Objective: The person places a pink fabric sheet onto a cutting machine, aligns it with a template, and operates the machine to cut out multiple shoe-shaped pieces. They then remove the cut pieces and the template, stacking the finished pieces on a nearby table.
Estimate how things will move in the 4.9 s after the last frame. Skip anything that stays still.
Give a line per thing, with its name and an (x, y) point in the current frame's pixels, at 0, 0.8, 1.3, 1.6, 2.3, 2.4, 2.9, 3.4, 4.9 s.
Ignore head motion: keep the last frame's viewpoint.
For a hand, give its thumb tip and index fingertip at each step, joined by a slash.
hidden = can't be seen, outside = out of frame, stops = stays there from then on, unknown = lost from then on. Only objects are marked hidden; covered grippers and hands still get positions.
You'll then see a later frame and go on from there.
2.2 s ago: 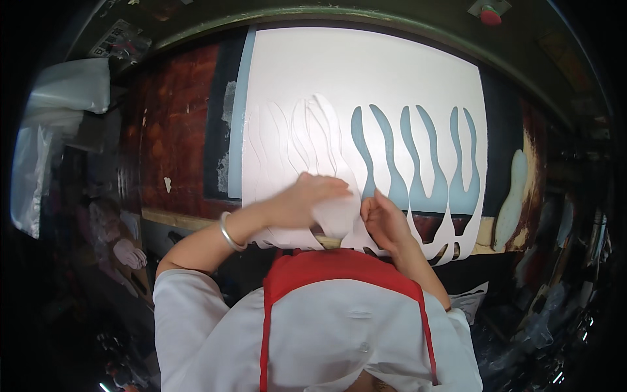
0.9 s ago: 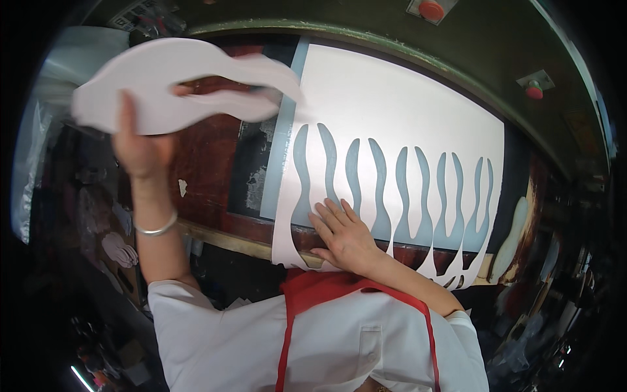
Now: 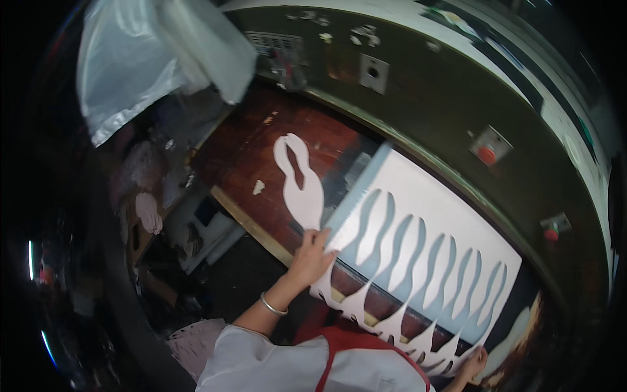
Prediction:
pink fabric sheet with cut-outs: (423, 247) (417, 266) (421, 265) (426, 268) (479, 152) stops
shoe-shaped cutting template: (511, 338) (504, 343) (469, 306) (399, 223) (403, 253) stops
sliding wooden board with cutting mat: (387, 225) (387, 225) (387, 225) (387, 225) (381, 280) (384, 276) (395, 206) (428, 154) (460, 170)
left hand: (333, 253)/(328, 233) (334, 226)/(321, 206) (349, 234)/(346, 217) (350, 240)/(348, 225) (342, 233)/(343, 223) (336, 238)/(330, 239) (401, 177)/(392, 180) (428, 123)/(421, 127) (420, 119)/(414, 125)
right hand: (478, 346)/(477, 348) (475, 362)/(501, 356) (443, 352)/(471, 330) (384, 272)/(411, 249) (526, 286)/(542, 295) (537, 281)/(553, 291) (526, 265)/(533, 270) (536, 187)/(540, 189) (536, 119)/(555, 126)

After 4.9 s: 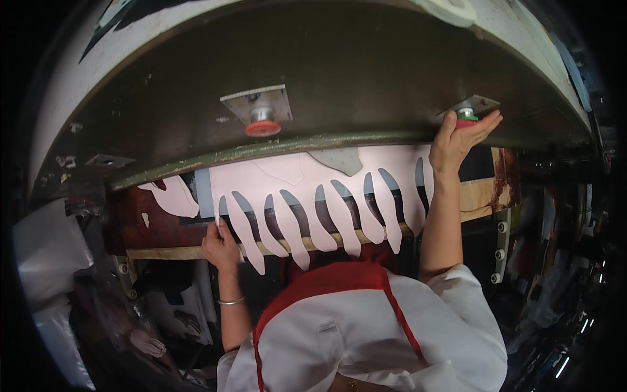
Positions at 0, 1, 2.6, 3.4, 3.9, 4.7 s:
shoe-shaped cutting template: (336, 159) (327, 166) hidden (367, 179) (381, 232) (454, 223)
sliding wooden board with cutting mat: (313, 196) (324, 183) (315, 189) (318, 199) (338, 221) (354, 234)
left hand: (221, 222)/(222, 231) (230, 242)/(230, 243) (206, 223)/(210, 226) (223, 254)/(230, 256) (242, 298)/(252, 301) (245, 296)/(251, 296)
right hand: (444, 108)/(497, 111) (353, 203)/(374, 173) (420, 152)/(480, 140) (371, 215)/(392, 188) (389, 273)/(415, 239) (484, 249)/(496, 235)

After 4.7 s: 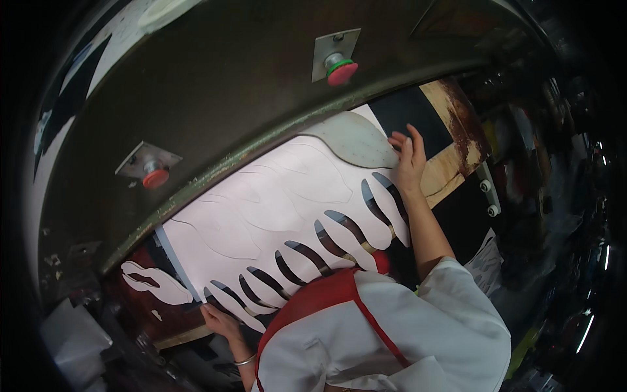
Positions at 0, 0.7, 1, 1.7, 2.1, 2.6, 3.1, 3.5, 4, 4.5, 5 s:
pink fabric sheet with cut-outs: (279, 206) (279, 206) (279, 206) (279, 206) (279, 206) (291, 244) (283, 244) (297, 248) (294, 218) (280, 233) (253, 258)
shoe-shaped cutting template: (351, 137) hidden hidden (299, 158) (343, 163) (419, 173) stops
bunch of pink shoe-shaped pieces: hidden hidden hidden hidden hidden hidden (345, 235) (143, 246) (298, 270) (170, 229) (213, 326)
sliding wooden board with cutting mat: (284, 211) (294, 180) (296, 167) (304, 179) (305, 218) (222, 238) stops
left hand: (204, 303)/(214, 308) (171, 256)/(178, 258) (176, 255)/(180, 256) (181, 258)/(181, 256) (201, 309)/(203, 306) (260, 271)/(239, 253) (366, 262)/(361, 223) (143, 276)/(149, 254) (335, 291)/(328, 267) (180, 236)/(183, 215) (249, 331)/(243, 318)
right hand: (399, 138)/(405, 123) (309, 121)/(334, 100) (317, 130)/(323, 137) (311, 195)/(314, 158) (361, 204)/(375, 168) (385, 232)/(389, 209) (393, 238)/(393, 211) (397, 249)/(401, 235) (333, 239)/(341, 265) (342, 277)/(349, 275) (260, 293)/(274, 322)

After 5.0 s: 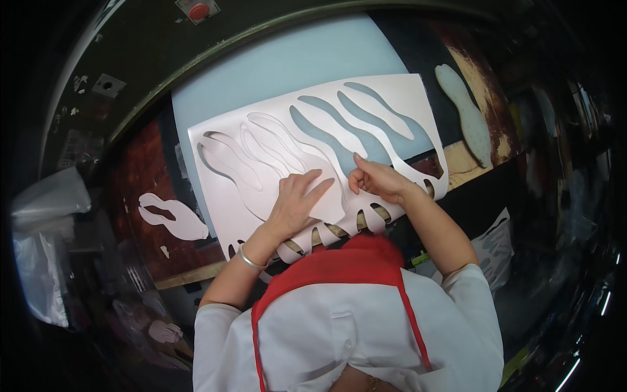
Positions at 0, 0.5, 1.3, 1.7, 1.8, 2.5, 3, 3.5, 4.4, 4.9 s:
pink fabric sheet with cut-outs: (318, 162) (318, 161) (320, 167) (322, 163) (318, 164) (330, 163) (289, 165) (248, 262) (342, 388) (334, 354)
bunch of pink shoe-shaped pieces: (299, 176) (153, 109) (239, 201) (85, 193) (54, 220) (142, 257) (146, 265) stops
left hand: (323, 209)/(331, 180) (124, 127)/(140, 107) (258, 226)/(263, 193) (56, 233)/(62, 200) (41, 269)/(39, 236) (206, 273)/(179, 255) (256, 313)/(244, 302) outside (364, 359)/(361, 357) (356, 346)/(356, 341)
right hand: (358, 154)/(362, 193) (351, 183)/(355, 191) (291, 200)/(297, 219) (255, 248)/(240, 214) (263, 245)/(248, 213) (439, 182)/(451, 165) (327, 160)/(333, 135) (226, 320)/(214, 299) outside (277, 369)/(272, 368)

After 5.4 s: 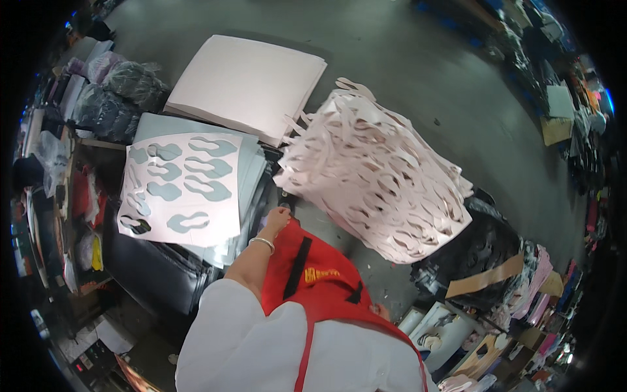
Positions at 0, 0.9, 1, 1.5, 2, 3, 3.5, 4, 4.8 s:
plain pink fabric sheet: (247, 86) (253, 91) (254, 87) (245, 62) (185, 96) outside outside outside outside
left hand: (289, 211)/(290, 213) (271, 146)/(274, 150) (271, 142)/(273, 144) (226, 100)/(226, 107) (161, 150)/(158, 146) outside outside unknown
right hand: (368, 306)/(373, 303) (323, 319)/(338, 329) (323, 315)/(338, 325) (330, 282)/(348, 290) (358, 239)/(366, 236) (309, 362)/(300, 360) outside outside outside

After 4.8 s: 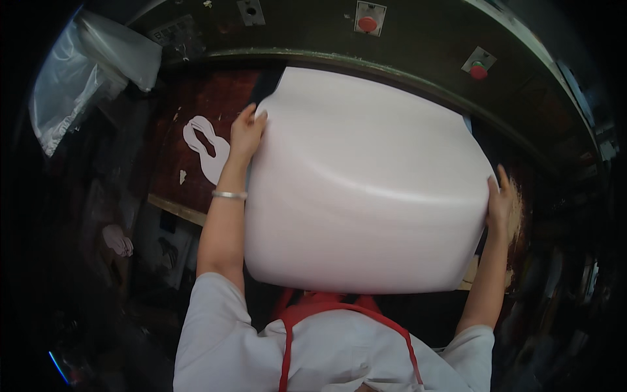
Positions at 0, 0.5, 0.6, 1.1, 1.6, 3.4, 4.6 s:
plain pink fabric sheet: (364, 181) (367, 178) (374, 179) (380, 160) (362, 156) (309, 274) (309, 274)
shoe-shaped cutting template: (493, 236) (493, 236) (493, 236) (496, 225) (497, 228) (288, 225) (296, 243)
sliding wooden board with cutting mat: (343, 181) (343, 181) (343, 181) (343, 181) (343, 181) (302, 263) (298, 267)
left hand: (265, 125)/(258, 117) (251, 208)/(242, 210) (255, 196)/(243, 203) (257, 165)/(249, 171) (264, 157)/(256, 159) (253, 235)/(251, 237) (249, 296)/(244, 299)
right hand: (490, 184)/(496, 174) (458, 262)/(459, 266) (465, 253)/(466, 259) (479, 254)/(497, 246) (483, 261)/(503, 249) (454, 281)/(487, 299) (278, 296)/(310, 257)

